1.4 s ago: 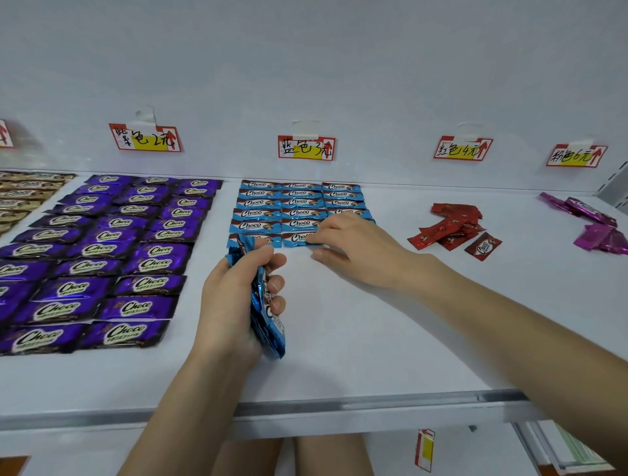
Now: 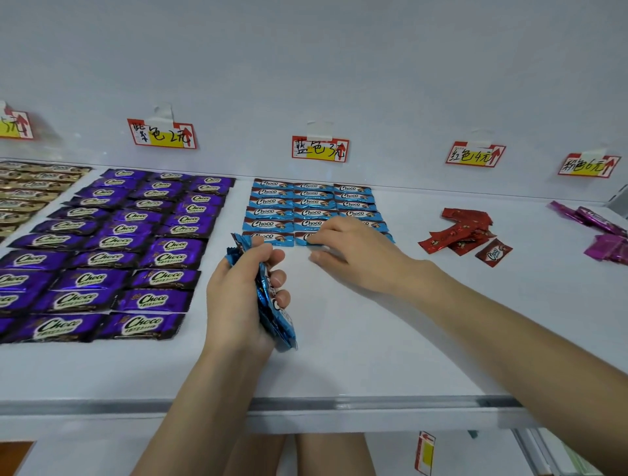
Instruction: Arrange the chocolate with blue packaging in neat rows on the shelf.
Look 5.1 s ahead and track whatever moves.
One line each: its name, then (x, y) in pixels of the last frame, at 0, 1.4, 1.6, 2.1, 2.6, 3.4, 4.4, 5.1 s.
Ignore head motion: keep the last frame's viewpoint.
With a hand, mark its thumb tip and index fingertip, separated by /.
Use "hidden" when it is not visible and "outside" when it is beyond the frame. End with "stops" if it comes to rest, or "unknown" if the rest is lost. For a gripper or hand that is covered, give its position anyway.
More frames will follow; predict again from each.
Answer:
bunch of blue chocolate packets: (270, 296) (232, 311) (235, 317) (227, 309) (211, 302) (179, 306) (226, 281) (249, 298)
blue Choco packet: hidden (272, 260) (277, 259) (293, 257) (298, 264) (263, 254) stops
blue Choco packet: hidden hidden hidden hidden hidden hidden (285, 260) (296, 247)
left hand: (271, 241)/(271, 237) (250, 233)/(257, 240) (270, 269)/(261, 245) (260, 263)/(252, 239) (244, 238)/(240, 245) (176, 237)/(197, 239) (219, 226)/(217, 231) (273, 255)/(263, 241)
right hand: (307, 247)/(303, 236) (297, 251)/(280, 234) (295, 246)/(286, 215) (295, 257)/(298, 244) (298, 274)/(292, 268) (264, 253)/(253, 243) (287, 262)/(278, 239) (326, 236)/(333, 230)

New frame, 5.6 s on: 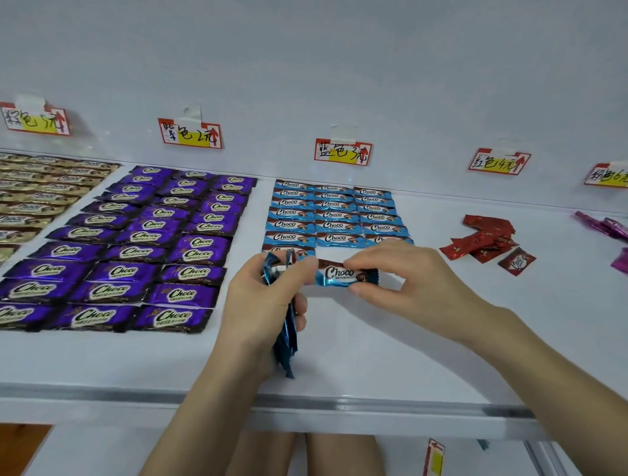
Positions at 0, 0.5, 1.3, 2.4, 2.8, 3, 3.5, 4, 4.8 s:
bunch of blue chocolate packets: (285, 312) (279, 305) (284, 306) (316, 298) (309, 304) (319, 298) (325, 300) (330, 300) (324, 310)
blue Choco packet: (345, 275) (345, 262) (342, 255) stops
blue Choco packet: hidden hidden hidden (363, 257) (400, 254) (396, 263) (395, 257) stops
left hand: (313, 255)/(308, 260) (289, 264)/(288, 255) (292, 266)/(287, 248) (340, 252)/(338, 236) (317, 254)/(332, 251) (335, 257)/(337, 252) (343, 261)/(339, 251) (348, 260)/(342, 242) (347, 268)/(341, 239)
right hand: (347, 283)/(339, 271) (346, 259)/(339, 258) (340, 252)/(336, 250) (379, 262)/(373, 246) (407, 260)/(403, 250) (402, 266)/(399, 263) (400, 254)/(392, 251) (395, 257)/(382, 251) (375, 225)/(371, 220)

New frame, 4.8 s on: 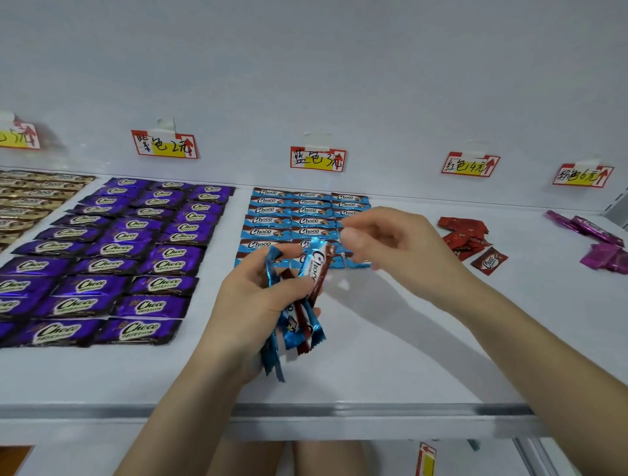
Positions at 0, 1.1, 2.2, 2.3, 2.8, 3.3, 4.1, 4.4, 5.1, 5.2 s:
bunch of blue chocolate packets: (292, 316) (205, 354) (208, 340) (210, 321) (230, 306) (237, 287) (253, 321) (257, 329) stops
blue Choco packet: (314, 267) (253, 297) (256, 277) stops
blue Choco packet: hidden hidden hidden hidden (230, 288) (265, 247) (333, 272) (325, 282) (319, 275) (319, 275)
left hand: (315, 274)/(308, 245) (220, 287)/(223, 305) (206, 273)/(208, 277) (205, 261)/(202, 265) (192, 237)/(226, 237) (211, 241)/(220, 225) (255, 275)/(263, 265) (253, 281)/(261, 273) (267, 305)/(267, 286) (269, 302)/(267, 282)
right hand: (340, 230)/(335, 225) (227, 318)/(243, 293) (248, 270)/(247, 275) (221, 266)/(237, 279) (247, 291)/(242, 286) (286, 254)/(279, 239) (340, 284)/(331, 272) (328, 289)/(324, 285) (319, 276)/(309, 271) (318, 277)/(309, 270)

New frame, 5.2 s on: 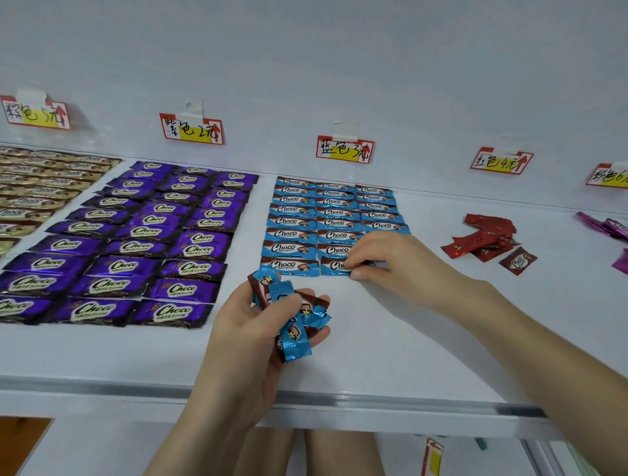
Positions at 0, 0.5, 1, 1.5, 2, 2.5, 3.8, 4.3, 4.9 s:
bunch of blue chocolate packets: (289, 315) (308, 306) (325, 309) (352, 304) (367, 299) (362, 305) (343, 310) (314, 322) (239, 341)
blue Choco packet: hidden (336, 309) (372, 283) (389, 277) (424, 305) (421, 283) (400, 268) stops
blue Choco packet: hidden hidden hidden hidden hidden hidden (349, 283) (349, 264) (293, 286)
left hand: (303, 291)/(300, 271) (349, 288)/(337, 261) (355, 294)/(351, 272) (376, 288)/(365, 261) (391, 277)/(383, 257) (369, 274)/(369, 265) (374, 291)/(360, 272) (341, 280)/(338, 265) (247, 292)/(248, 270)
right hand: (346, 268)/(337, 261) (327, 269)/(329, 270) (406, 288)/(394, 267) (410, 267)/(409, 257) (397, 286)/(411, 285) (410, 288)/(399, 278) (398, 256)/(388, 251) (365, 248)/(372, 236) (295, 299)/(291, 292)

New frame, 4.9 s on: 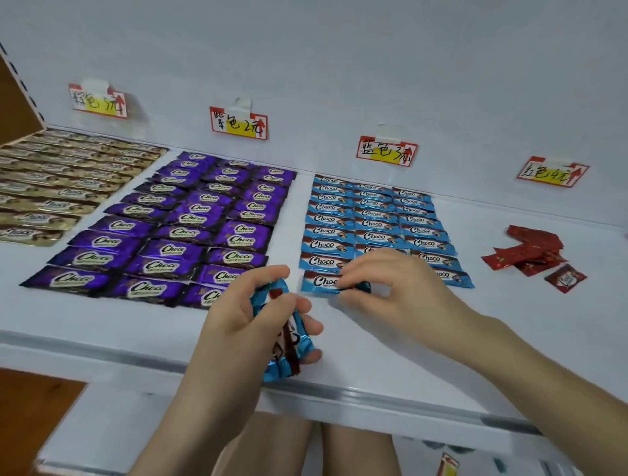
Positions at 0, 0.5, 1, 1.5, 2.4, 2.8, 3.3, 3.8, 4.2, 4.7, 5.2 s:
bunch of blue chocolate packets: (285, 332) (275, 325) (279, 328) (276, 329) (293, 309) (347, 330) (333, 346) (317, 348) (319, 346) (318, 346) (322, 334)
blue Choco packet: hidden hidden hidden hidden (308, 283) (390, 247) (392, 307) (405, 312) (391, 291) stops
blue Choco packet: hidden hidden hidden hidden hidden (347, 330) (333, 346) (317, 348) (319, 346) (318, 346) (322, 334)
left hand: (295, 285)/(297, 263) (283, 280)/(281, 263) (286, 283)/(285, 265) (284, 283)/(281, 268) (299, 261)/(298, 240) (372, 273)/(377, 263) (363, 298)/(390, 302) (340, 287)/(353, 282) (336, 289)/(355, 283) (335, 289)/(351, 281) (327, 274)/(348, 268)
right hand: (338, 296)/(332, 289) (332, 285)/(329, 287) (324, 283)/(323, 279) (314, 281)/(309, 273) (346, 266)/(344, 275) (389, 272)/(390, 272) (407, 309)/(397, 294) (410, 316)/(408, 312) (397, 291)/(392, 292) (391, 288)/(383, 286) (395, 281)/(387, 274)

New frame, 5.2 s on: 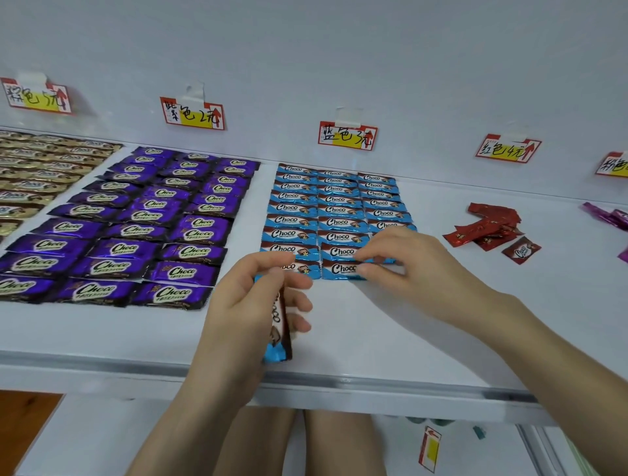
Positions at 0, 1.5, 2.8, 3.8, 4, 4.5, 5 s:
blue Choco packet: (277, 321) (423, 283) (408, 272) (408, 272) (408, 273) (409, 272) hidden
left hand: (281, 261)/(299, 254) (396, 330)/(386, 330) (390, 331)/(382, 320) (407, 306)/(405, 281) (407, 306)/(403, 280) (402, 305)/(397, 290) (464, 299)/(429, 302)
right hand: (353, 263)/(347, 258) (427, 292)/(419, 279) (414, 279)/(408, 272) (414, 252)/(403, 245) (402, 253)/(392, 252) (400, 257)/(389, 248) (503, 243)/(487, 239)

